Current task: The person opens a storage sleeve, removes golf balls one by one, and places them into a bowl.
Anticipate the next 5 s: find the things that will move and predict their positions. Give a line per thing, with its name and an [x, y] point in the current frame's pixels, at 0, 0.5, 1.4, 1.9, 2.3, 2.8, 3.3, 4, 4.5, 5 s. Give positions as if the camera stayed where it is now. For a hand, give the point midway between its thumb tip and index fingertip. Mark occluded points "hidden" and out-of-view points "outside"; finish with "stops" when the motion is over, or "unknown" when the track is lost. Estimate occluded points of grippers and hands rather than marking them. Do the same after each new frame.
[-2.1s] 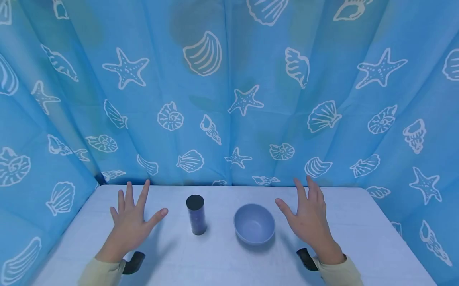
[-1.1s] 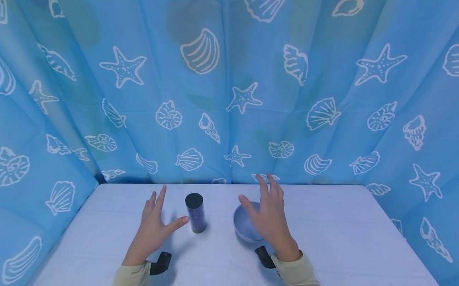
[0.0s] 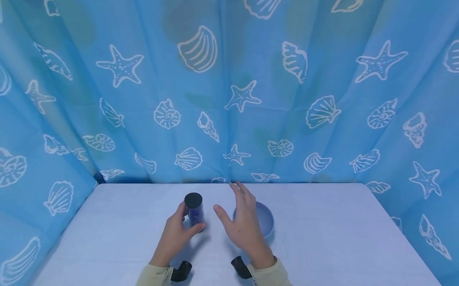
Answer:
round black cap: [193, 200] [193, 200] [204, 204] [209, 208] [211, 210] [210, 210] [211, 211] [212, 209] [214, 207] [216, 207]
right hand: [227, 191] [221, 194] [214, 196] [211, 200] [211, 202] [211, 205] [211, 206] [212, 203] [214, 200] [217, 200]

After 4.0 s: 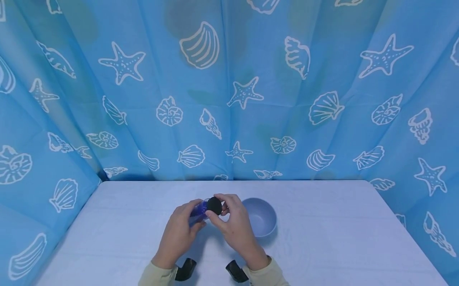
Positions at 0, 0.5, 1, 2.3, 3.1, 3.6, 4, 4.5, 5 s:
round black cap: [214, 207] [217, 204] [219, 204] [212, 215] [212, 223] [213, 228] stops
left hand: [208, 208] [205, 206] [202, 204] stops
right hand: [215, 200] [217, 198] [219, 198] [213, 212] [213, 220] [215, 224] [216, 229] [214, 225] [214, 213]

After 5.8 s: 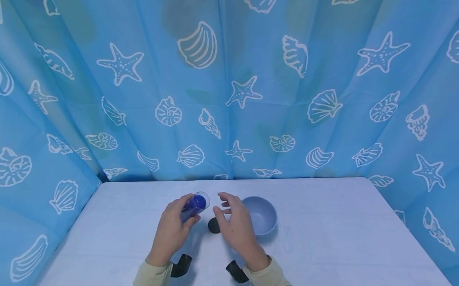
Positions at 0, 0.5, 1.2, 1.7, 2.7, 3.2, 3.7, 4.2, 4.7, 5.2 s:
blue golf ball: [199, 203] [201, 204] [204, 207] [206, 208] [204, 208] [203, 208] [202, 209] [201, 212] [209, 212] [211, 211]
blue golf ball: hidden hidden [192, 212] [192, 212] [189, 209] [186, 205] [186, 205] [186, 206] [194, 210] [196, 210]
right hand: [221, 197] [218, 196] [217, 196] [217, 198] [216, 200] stops

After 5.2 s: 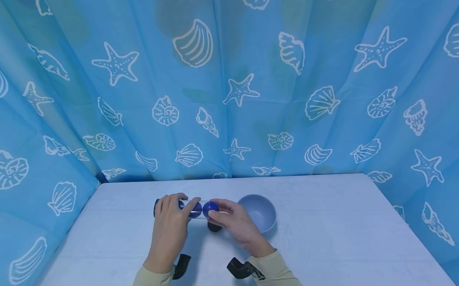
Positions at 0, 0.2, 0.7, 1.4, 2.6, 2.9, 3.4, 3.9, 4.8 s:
blue golf ball: [210, 210] [211, 209] [213, 207] [221, 203] [241, 199] [243, 201] [247, 204] [248, 207] [249, 213]
right hand: [214, 203] [215, 202] [217, 200] [223, 197] [242, 193] [244, 196] [247, 199] [248, 204] [248, 210]

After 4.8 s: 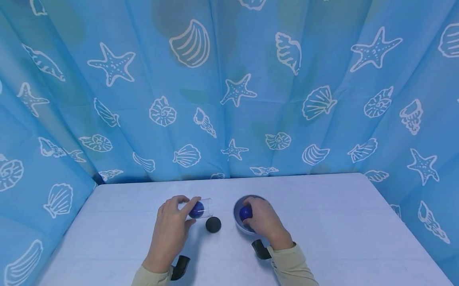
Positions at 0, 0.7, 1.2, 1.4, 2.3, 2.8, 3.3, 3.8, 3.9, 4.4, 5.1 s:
blue golf ball: [197, 210] [196, 210] [197, 209] [197, 209] [196, 209] [196, 209] [196, 210] [196, 211] [196, 211] [203, 211] [211, 211]
right hand: [246, 210] [243, 199] [235, 196] [231, 196] [224, 195] [217, 199] [214, 200] stops

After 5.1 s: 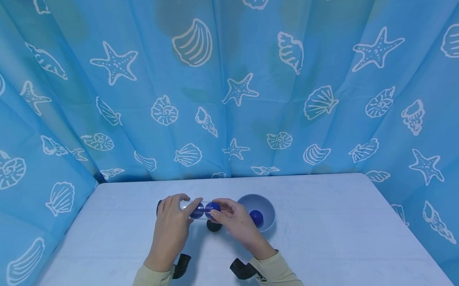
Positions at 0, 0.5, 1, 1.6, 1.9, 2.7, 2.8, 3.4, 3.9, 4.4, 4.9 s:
blue golf ball: [212, 211] [214, 210] [216, 208] [225, 202] [230, 200] [239, 200] [239, 200] [243, 202] [245, 211] [247, 215] hidden
right hand: [217, 201] [218, 200] [220, 199] [227, 196] [232, 194] [240, 195] [241, 196] [244, 197] [245, 202] [245, 203] [243, 196]

